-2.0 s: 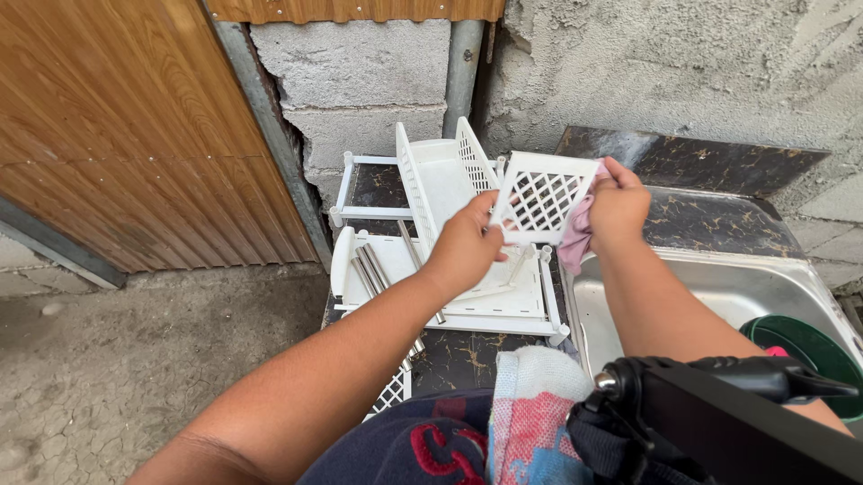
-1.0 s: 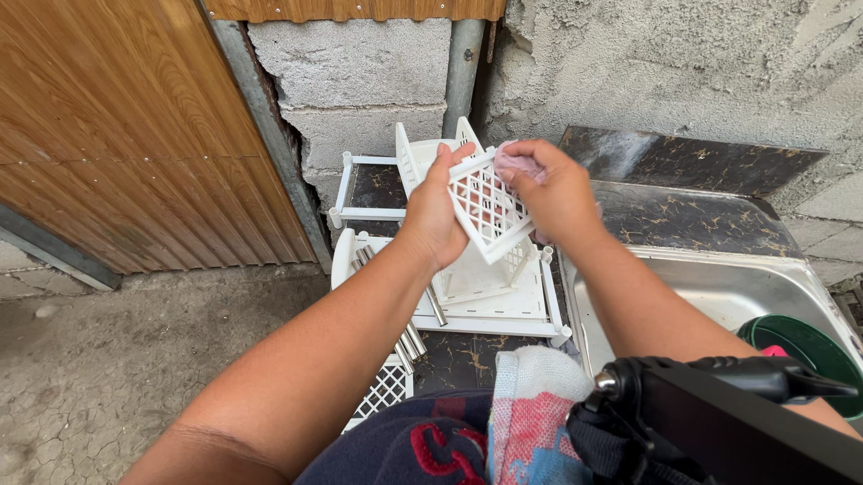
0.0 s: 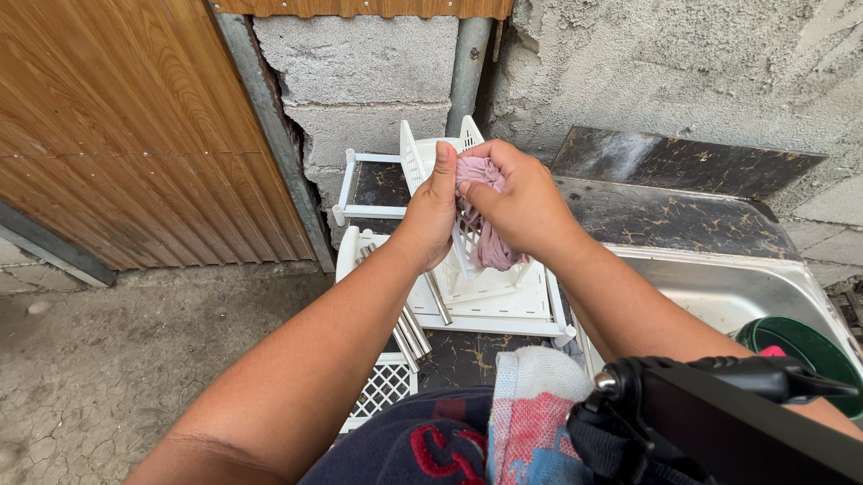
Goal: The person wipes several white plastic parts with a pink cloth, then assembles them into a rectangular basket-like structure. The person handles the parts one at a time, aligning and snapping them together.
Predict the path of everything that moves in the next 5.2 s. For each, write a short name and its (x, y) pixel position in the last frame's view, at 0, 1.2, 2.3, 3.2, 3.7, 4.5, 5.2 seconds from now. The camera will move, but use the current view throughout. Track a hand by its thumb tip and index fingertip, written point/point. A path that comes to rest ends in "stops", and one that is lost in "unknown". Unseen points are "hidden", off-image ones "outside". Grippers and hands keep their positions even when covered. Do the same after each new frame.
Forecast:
small white lattice panel: (469, 229) (427, 163) (431, 182) (352, 367) (386, 377) stops
pink cloth: (485, 209) (462, 234) (449, 264) (483, 250) (515, 247) (556, 340) (542, 341)
white plastic shelf tray: (442, 182) (442, 182) (442, 182) (442, 182) (442, 182) (494, 210) (514, 160)
long white lattice panel: (410, 159) (410, 159) (410, 159) (410, 159) (410, 159) (439, 183) (482, 108)
left hand: (438, 145)/(484, 163) (416, 157)/(436, 151) (422, 176)/(434, 173) (335, 361)/(344, 351) (358, 348)/(341, 335) (468, 250)/(443, 229) (479, 136)/(426, 86)
right hand: (469, 189)/(469, 166) (454, 218)/(446, 189) (436, 251)/(433, 237) (505, 217)/(503, 213) (534, 215)/(532, 209) (552, 307)/(563, 294) (532, 208)/(519, 211)

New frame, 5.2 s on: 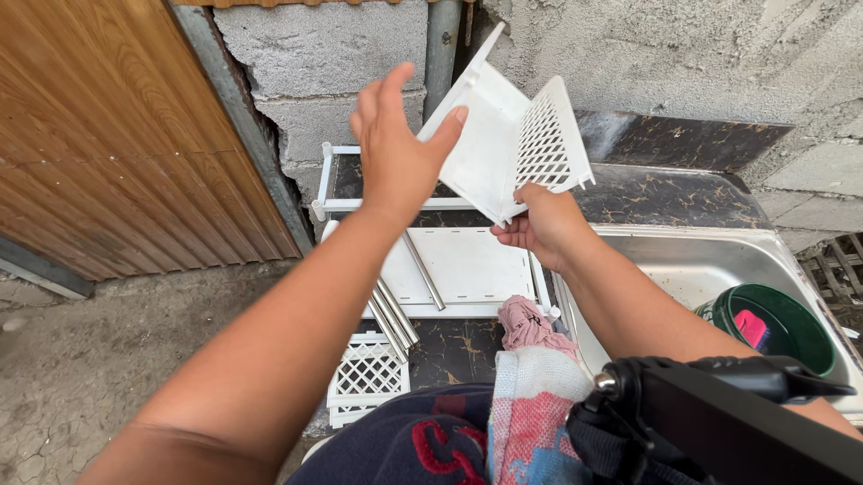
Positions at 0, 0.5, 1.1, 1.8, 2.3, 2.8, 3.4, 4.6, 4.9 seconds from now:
white plastic shelf tray: (496, 141) (493, 116) (496, 112) (490, 94) (498, 84) (521, 159) (535, 214) (531, 153) (522, 158)
long white lattice panel: (461, 88) (491, 40) (531, 27) (497, 16) (523, 157) (502, 172) (479, 218) (516, 152) (505, 153)
left hand: (461, 120)/(404, 68) (483, 164)/(483, 144) (479, 161)/(487, 136) (474, 145)/(481, 128) (427, 72)/(457, 106) (452, 79)/(455, 96) (458, 108)/(471, 121) (460, 142)/(459, 162) (450, 142)/(452, 163)
right hand: (518, 193)/(504, 196) (505, 174)/(496, 183) (505, 171)/(505, 175) (506, 160)/(501, 175) (543, 174)/(551, 158) (508, 146)/(505, 119) (491, 178)/(481, 167) (508, 176)/(502, 162) (492, 190)/(485, 173)

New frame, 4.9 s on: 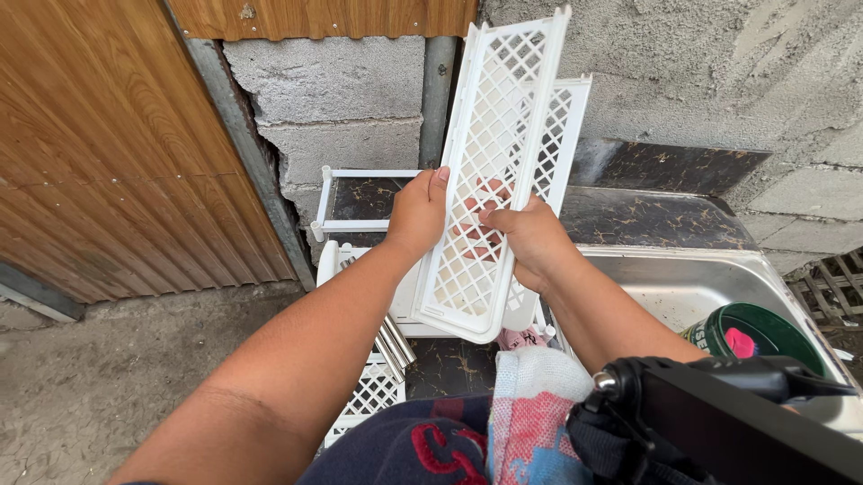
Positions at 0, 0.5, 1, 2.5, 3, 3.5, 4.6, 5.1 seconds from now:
white plastic shelf tray: (510, 182) (505, 198) (486, 191) (506, 194) (509, 183) (480, 175) (465, 187) (451, 197)
long white lattice panel: (494, 178) (490, 193) (482, 181) (504, 156) (497, 142) (498, 131) (509, 118) (569, 124)
left hand: (442, 169)/(444, 189) (441, 182)/(442, 200) (435, 168)/(432, 189) (453, 190)/(449, 211) (450, 184)/(449, 204) (444, 172)/(443, 193) (433, 174)/(435, 174) (397, 210)/(403, 212)
right hand: (483, 212)/(476, 197) (483, 219)/(480, 204) (482, 215)/(480, 202) (499, 216)/(502, 197) (495, 213)/(495, 196) (496, 202)/(497, 184) (519, 192)/(527, 167) (561, 197)/(577, 175)

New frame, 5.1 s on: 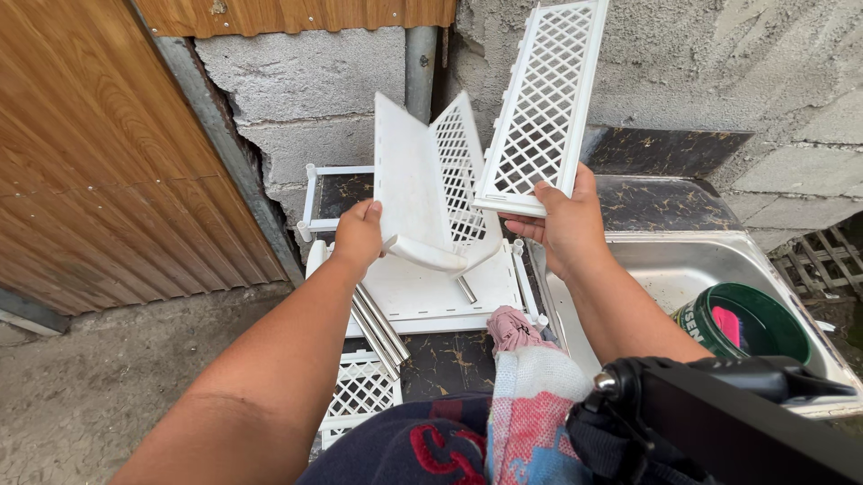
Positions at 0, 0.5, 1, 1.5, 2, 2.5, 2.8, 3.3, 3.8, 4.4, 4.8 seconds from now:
pink cloth: (514, 329) (514, 329) (514, 329) (514, 329) (499, 335) (573, 229) (504, 167) (515, 170) (674, 215) (491, 188) (482, 191)
white plastic shelf tray: (425, 189) (404, 222) stops
long white lattice panel: (545, 108) (550, 127) (536, 141) (509, 138) (490, 144) (513, 152) (583, 179) (580, 206) (523, 177) (516, 142) (532, 153)
left hand: (378, 204)/(384, 206) (365, 264)/(365, 267) (367, 223)/(365, 215) (478, 219)/(483, 207) (461, 212)/(462, 197) (458, 194)/(466, 188) (502, 176)/(523, 176) (482, 175)/(510, 191) (418, 129)/(464, 154) (406, 113)/(469, 126) (415, 124)/(494, 133)
right hand: (541, 183)/(556, 160) (550, 213)/(562, 189) (542, 222)/(551, 199) (527, 216)/(525, 204) (500, 344)/(504, 320) (603, 185)/(594, 189) (497, 208)/(505, 168) (546, 191)/(545, 162) (681, 209)/(682, 204) (512, 210)/(498, 184) (470, 170)/(479, 139)

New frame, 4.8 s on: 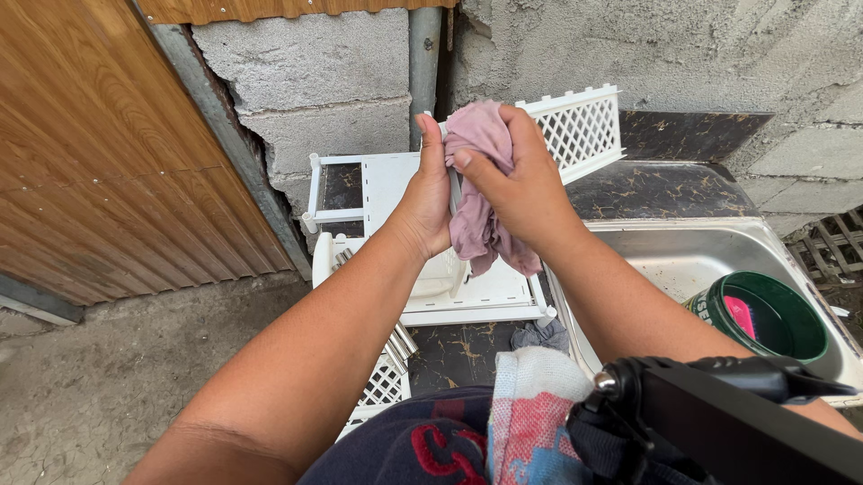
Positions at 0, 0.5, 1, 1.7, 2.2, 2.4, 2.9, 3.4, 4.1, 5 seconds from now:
pink cloth: (483, 189) (493, 203) (506, 210) (483, 267) (532, 241) (579, 239) (633, 257) (650, 243) (652, 179) (590, 210)
long white lattice panel: (539, 141) (521, 127) (523, 119) (495, 143) (507, 159) (504, 158) (514, 159) (515, 188) (537, 162) (508, 168)
left hand: (416, 112)/(500, 121) (423, 96)/(490, 85) (460, 108)/(518, 116) (455, 109)/(464, 92) (419, 111)/(458, 107) (400, 102)/(448, 101) (367, 104)/(423, 103) (361, 115)/(441, 146) (395, 174)/(418, 168) (424, 156)/(437, 139)
right hand: (474, 160)/(484, 128) (472, 164)/(474, 134) (494, 130)/(497, 115) (488, 226)/(470, 203) (546, 206)/(533, 198) (585, 199)/(578, 195) (666, 208)/(660, 199) (640, 161)/(638, 152) (735, 116)/(718, 115) (607, 148)/(609, 150)

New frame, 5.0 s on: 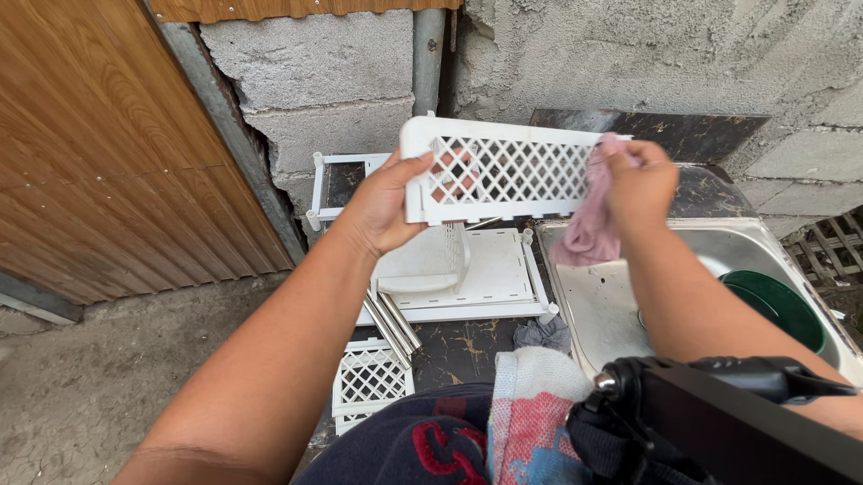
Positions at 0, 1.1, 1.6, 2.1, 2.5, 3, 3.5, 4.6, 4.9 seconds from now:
pink cloth: (593, 213) (595, 257) (642, 317) (651, 320) (653, 333) (651, 344) (646, 345) (656, 363) (658, 363)
long white lattice panel: (512, 170) (537, 214) (531, 235) (543, 203) (562, 214) (554, 232) (568, 228) (573, 245) (572, 250)
bunch of metal rods: (390, 321) (390, 321) (390, 321) (390, 321) (385, 285) (388, 279) (385, 348) (509, 328) (513, 304)
left hand: (429, 155)/(442, 139) (485, 232)/(517, 164) (468, 213)/(513, 182) (352, 236)/(346, 233) (407, 311)/(348, 308) (412, 321)/(348, 300) (380, 393)/(368, 394) (498, 355)/(470, 308) (474, 343)/(471, 306)
right hand: (611, 151)/(613, 154) (620, 190)/(617, 192) (624, 266)/(613, 270) (646, 284)/(636, 285) (652, 300)/(643, 300) (652, 308)/(645, 300) (649, 309)/(650, 305) (666, 325)/(654, 323) (663, 325)/(655, 321)

